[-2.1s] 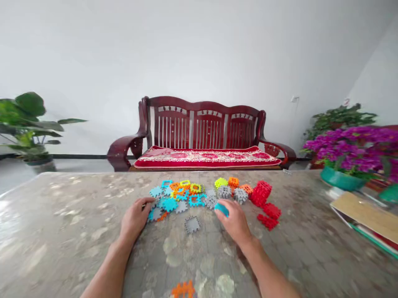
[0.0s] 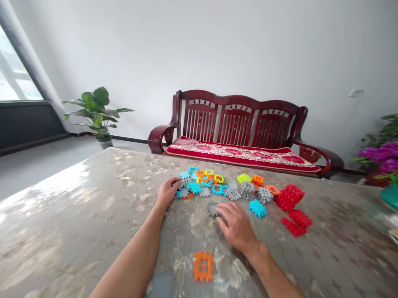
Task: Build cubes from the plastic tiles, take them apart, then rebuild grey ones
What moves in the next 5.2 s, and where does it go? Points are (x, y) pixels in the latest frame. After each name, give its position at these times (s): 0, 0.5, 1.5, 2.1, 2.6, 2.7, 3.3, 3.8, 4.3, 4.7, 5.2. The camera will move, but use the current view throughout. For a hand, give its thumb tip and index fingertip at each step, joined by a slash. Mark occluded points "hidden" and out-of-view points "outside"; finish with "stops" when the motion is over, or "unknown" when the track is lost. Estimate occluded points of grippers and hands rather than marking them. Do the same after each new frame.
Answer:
orange window tile: (203, 267) (203, 267) (217, 211) stops
grey window tile: hidden hidden hidden hidden hidden hidden hidden (232, 219) (232, 219) (232, 219) (228, 228)
left hand: (178, 183)/(182, 181) (178, 185)/(181, 179) (213, 230)/(220, 212) (170, 188)/(168, 183) stops
right hand: (220, 217)/(215, 211) (216, 218)/(211, 209) (230, 203)/(223, 202) (226, 209)/(220, 200) (224, 208)/(220, 206) (223, 209)/(218, 209) (225, 200)/(225, 201) (229, 201)/(228, 194) (228, 203)/(227, 195) (230, 204)/(226, 194) (227, 202)/(222, 191)

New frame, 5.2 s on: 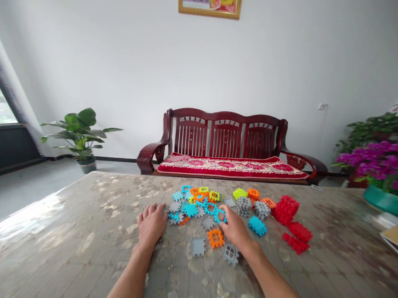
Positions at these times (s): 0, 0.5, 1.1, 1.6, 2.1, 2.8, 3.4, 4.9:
stack of blue tiles: (257, 226) (257, 226) (257, 226) (257, 226) (256, 224) (254, 224) (254, 224) (250, 223)
blue frame tile: (221, 215) (241, 215) (264, 218) (259, 221) (257, 220) (254, 221) (253, 222) (249, 220)
right hand: (226, 223)/(219, 210) (245, 211)/(239, 208) (268, 214)/(265, 212) (261, 218)/(258, 215) (254, 222)/(257, 214) (253, 227)/(255, 213) (251, 227)/(254, 214) (248, 222)/(247, 210)

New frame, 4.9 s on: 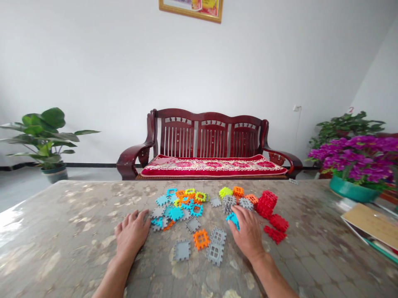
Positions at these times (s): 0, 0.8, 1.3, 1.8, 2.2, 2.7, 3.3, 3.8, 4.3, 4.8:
orange window tile: (201, 239) (191, 243) (190, 243) (191, 243) (190, 248) (182, 271) stops
solid grey tile: (182, 251) (182, 251) (182, 251) (182, 251) (175, 256) (164, 266) stops
solid grey tile: (193, 225) (193, 225) (193, 225) (193, 225) (193, 230) (190, 248) stops
grey window tile: (215, 253) (205, 258) (205, 260) (205, 260) (205, 260) (206, 266) stops
grey window tile: (218, 238) (218, 238) (218, 238) (218, 238) (218, 238) (210, 239) stops
blue frame tile: (197, 210) (197, 210) (197, 210) (194, 210) (195, 215) (208, 227) stops
right hand: (232, 219)/(231, 208) (203, 240)/(200, 230) (199, 219)/(195, 208) (193, 212)/(195, 201) (196, 215)/(192, 207) (214, 223)/(208, 212) (230, 222)/(231, 215) (233, 219)/(232, 211) (233, 223)/(229, 213) (233, 224)/(229, 221)

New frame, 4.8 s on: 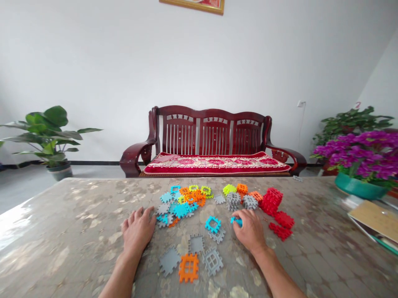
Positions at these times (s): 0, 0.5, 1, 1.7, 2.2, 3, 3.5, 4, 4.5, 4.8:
stack of blue tiles: (237, 221) (245, 223) (245, 223) (245, 223) (245, 223) (245, 223) (245, 223) (245, 223) (243, 221) (243, 219)
blue frame tile: (213, 224) (212, 225) (213, 226) (214, 224) (214, 224) (215, 220) (227, 209) (243, 209) (244, 216) (244, 215)
right hand: (238, 221)/(234, 218) (221, 242)/(208, 228) (219, 235)/(211, 224) (219, 232)/(212, 227) (220, 232)/(212, 227) (220, 226)/(213, 223) (235, 211)/(229, 209) (249, 212)/(246, 209) (250, 227)/(245, 213) (247, 226)/(243, 211)

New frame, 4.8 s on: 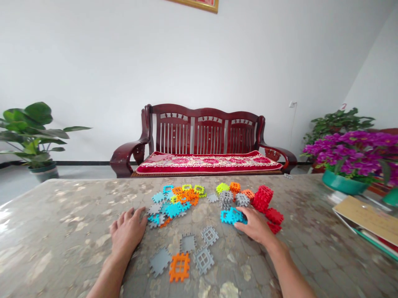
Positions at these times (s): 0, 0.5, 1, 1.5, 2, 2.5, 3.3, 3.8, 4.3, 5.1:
right hand: (238, 223)/(235, 209) (235, 221)/(231, 206) (229, 223)/(225, 209) (237, 222)/(234, 206) (232, 222)/(230, 210) (235, 221)/(232, 210) (236, 222)/(233, 211) (236, 220)/(234, 210) (235, 220)/(234, 210) (248, 233)/(235, 213)

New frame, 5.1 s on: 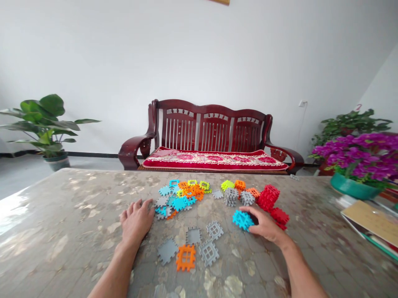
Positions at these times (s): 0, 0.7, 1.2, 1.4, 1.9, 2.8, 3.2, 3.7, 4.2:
stack of blue tiles: (243, 219) (237, 214) (235, 213) (236, 212) (227, 210) (235, 213) stops
right hand: (253, 230)/(240, 210) (238, 222)/(233, 206) (239, 221)/(235, 205) (238, 220)/(234, 204) (230, 215)/(222, 210) (240, 214)/(235, 209) (233, 215)/(233, 210) (232, 213)/(231, 213) (240, 208)/(240, 202)

